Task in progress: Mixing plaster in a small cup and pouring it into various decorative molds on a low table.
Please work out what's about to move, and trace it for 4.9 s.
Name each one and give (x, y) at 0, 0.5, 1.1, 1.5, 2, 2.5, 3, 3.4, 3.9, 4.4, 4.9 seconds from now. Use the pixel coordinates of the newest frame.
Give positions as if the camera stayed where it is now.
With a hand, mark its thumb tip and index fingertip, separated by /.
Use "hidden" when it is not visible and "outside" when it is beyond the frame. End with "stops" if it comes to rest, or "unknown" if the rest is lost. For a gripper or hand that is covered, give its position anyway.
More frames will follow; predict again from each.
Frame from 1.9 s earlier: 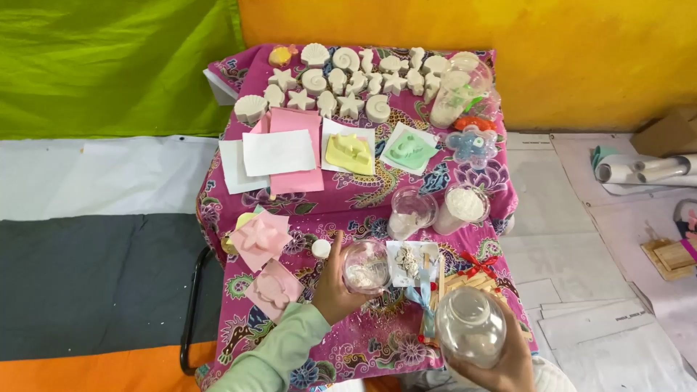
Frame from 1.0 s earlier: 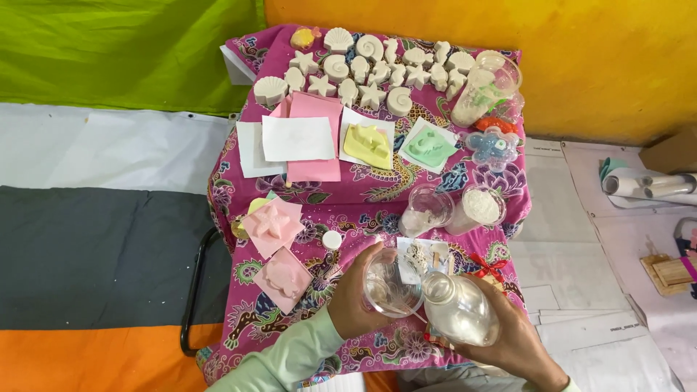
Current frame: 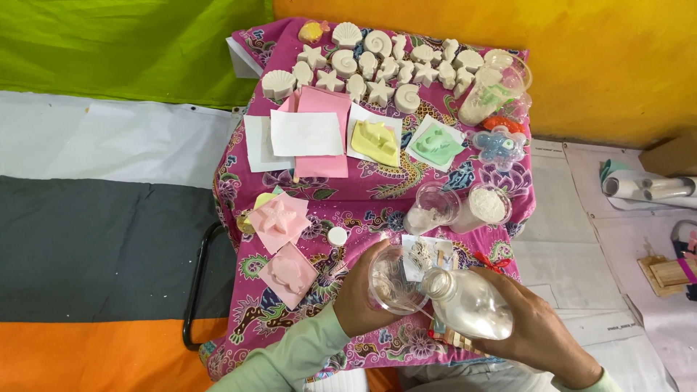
right hand: (479, 350)/(476, 270) (483, 349)/(478, 268) (488, 347)/(478, 264) (487, 341)/(482, 265) (489, 342)/(481, 265) (492, 344)/(483, 269) (492, 346)/(479, 269) (491, 346)/(481, 271) (480, 350)/(479, 270) (485, 355)/(480, 275) (496, 351)/(485, 272)

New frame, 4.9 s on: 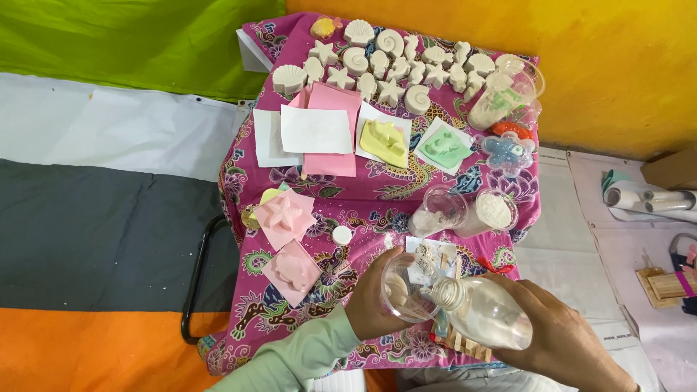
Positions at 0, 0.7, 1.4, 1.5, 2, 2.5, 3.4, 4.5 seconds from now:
clear plastic mixing cup: (411, 287) (408, 266) (382, 241) (385, 247) (386, 255) (387, 257) (325, 262) (408, 272)
clear plastic water bottle: (487, 313) (495, 307) (575, 250) (564, 247) (558, 240) (555, 234) (576, 232) (576, 232)
white bottle cap: (342, 234) (342, 234) hidden hidden hidden hidden hidden (644, 214)
thin clear plastic stirrer: hidden hidden hidden hidden (394, 278) (396, 278) hidden (417, 290)
left hand: (421, 320)/(400, 249) (416, 301)/(404, 223) (398, 281)/(377, 197) (395, 286)/(382, 209) (401, 291)/(377, 218) (401, 293)/(379, 218) (349, 292)/(308, 222) (426, 313)/(382, 235)
right hand: (500, 356)/(492, 278) (476, 342)/(506, 270) (549, 246)/(621, 249) (539, 248)/(602, 243) (534, 240)/(595, 236) (532, 244)/(587, 229) (350, 241)/(336, 225) (614, 230)/(608, 204)

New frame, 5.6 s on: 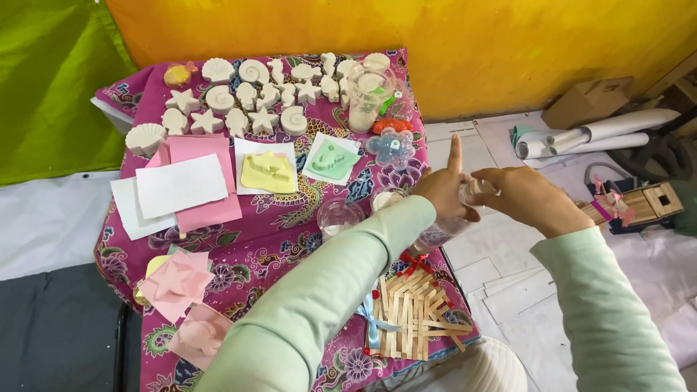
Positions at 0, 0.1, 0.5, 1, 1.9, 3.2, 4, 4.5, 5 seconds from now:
clear plastic mixing cup: (302, 306) (302, 306) (302, 306) (302, 306) (302, 306) (296, 311) (240, 295) (256, 305) (289, 315)
thin clear plastic stirrer: hidden hidden hidden hidden hidden (303, 329) (254, 314) (272, 324) (287, 330)
left hand: (477, 218)/(452, 133) (477, 217)/(453, 133) (479, 221)/(454, 133) (479, 218)/(454, 132) (309, 373)/(256, 263) (317, 338)/(255, 268) (273, 306)/(187, 274) (290, 311)/(214, 273) (311, 333)/(279, 299)
right hand: (476, 200)/(476, 179) (478, 200)/(472, 183) (471, 200)/(482, 190) (470, 192)/(492, 194) (314, 368)/(302, 316) (413, 301)/(407, 294) (319, 287)/(326, 277) (312, 318)/(312, 300) (297, 334)/(298, 327)

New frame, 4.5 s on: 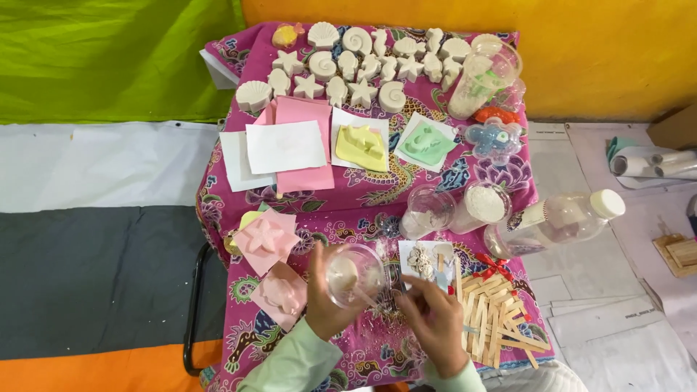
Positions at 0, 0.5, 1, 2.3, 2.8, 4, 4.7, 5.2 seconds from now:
clear plastic mixing cup: (353, 275) (375, 291) stops
thin clear plastic stirrer: (365, 296) (379, 305) (378, 287) (377, 288) (375, 279) (377, 282) (376, 302) (377, 282)
left hand: (379, 288)/(319, 238) (392, 312)/(367, 274) (400, 321)/(374, 279) (395, 311)/(371, 285) (395, 311)/(366, 282) (396, 312)/(370, 283) (395, 319)/(369, 282) (394, 316)/(378, 278)
right hand: (399, 298)/(400, 281) (391, 311)/(392, 305) (393, 296)/(385, 283) (394, 297)/(392, 293) (390, 286)/(384, 279) (391, 289)/(386, 283) (388, 311)/(386, 307) (388, 299)/(383, 291)

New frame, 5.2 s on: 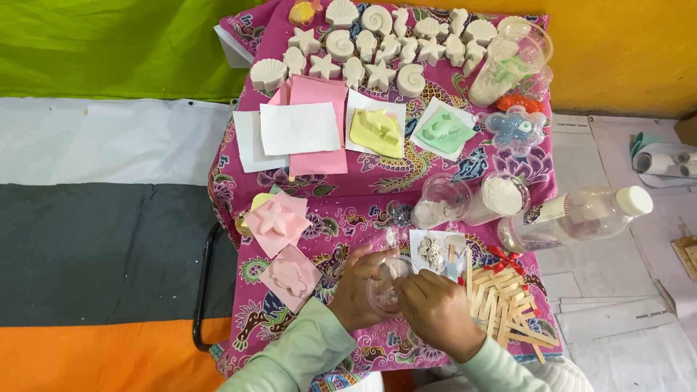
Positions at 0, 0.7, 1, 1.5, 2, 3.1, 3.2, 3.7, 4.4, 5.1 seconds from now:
clear plastic mixing cup: (391, 285) (391, 278) (389, 281) (391, 279) (393, 282) (354, 253) (359, 258) stops
thin clear plastic stirrer: (391, 273) (387, 279) (384, 275) (385, 274) (387, 285) (356, 273) (363, 283) (363, 285) (359, 280) (360, 279)
small clear plastic spoon: hidden hidden hidden hidden hidden hidden hidden hidden (442, 279) (473, 226)
left hand: (406, 308)/(392, 269) (410, 299)/(384, 270) (407, 304)/(380, 275) (409, 304)/(382, 271) (411, 306)/(383, 276) (378, 264)/(332, 244) (381, 268)/(344, 230) (385, 271)/(341, 261) (383, 269)/(334, 254) (383, 268)/(337, 257)
right hand: (402, 291)/(397, 283) (409, 289)/(400, 286) (396, 284)/(392, 283) (406, 284)/(392, 282) (400, 292)/(398, 290) (396, 264)/(406, 267) (394, 264)/(405, 266) (406, 267)/(409, 260) (474, 290)/(465, 273) (500, 218)/(495, 211)

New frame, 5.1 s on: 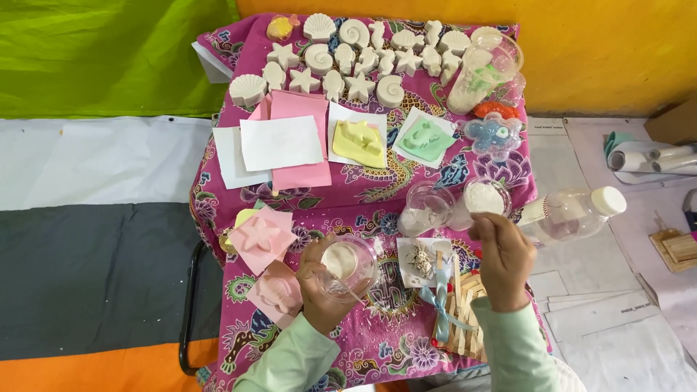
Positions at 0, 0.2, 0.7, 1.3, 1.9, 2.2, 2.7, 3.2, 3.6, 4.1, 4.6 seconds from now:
clear plastic mixing cup: (347, 266) (349, 268) (351, 268) (352, 268) (352, 268) (353, 266) (357, 267) (357, 269) (365, 276) (357, 268) (361, 267)
thin clear plastic stirrer: (348, 290) (350, 291) (352, 292) (355, 292) (357, 293) (356, 290) (360, 291) (360, 295) (366, 303) (361, 293) (364, 291)
small clear plastic spoon: (455, 231) (438, 215) (429, 213) (425, 214) (437, 210) (443, 217) (381, 279) (425, 211) (419, 208) (435, 208) (390, 264)
left hand: (371, 276)/(325, 268) (371, 277)/(327, 266) (373, 278)/(330, 265) (376, 278)/(331, 264) (376, 278)/(331, 262) (377, 280)/(335, 262) (380, 282)/(340, 258) (379, 284)/(338, 263) (384, 289)/(348, 270) (380, 284)/(339, 260) (381, 283)/(345, 256)
right hand: (481, 222)/(475, 216) (459, 209)/(459, 208) (444, 203)/(446, 201) (447, 196)/(437, 199) (493, 207)/(480, 203) (516, 221)/(500, 218) (414, 301)/(407, 297) (443, 207)/(444, 201) (429, 201)/(426, 210) (486, 203)/(474, 197) (422, 289)/(417, 282)

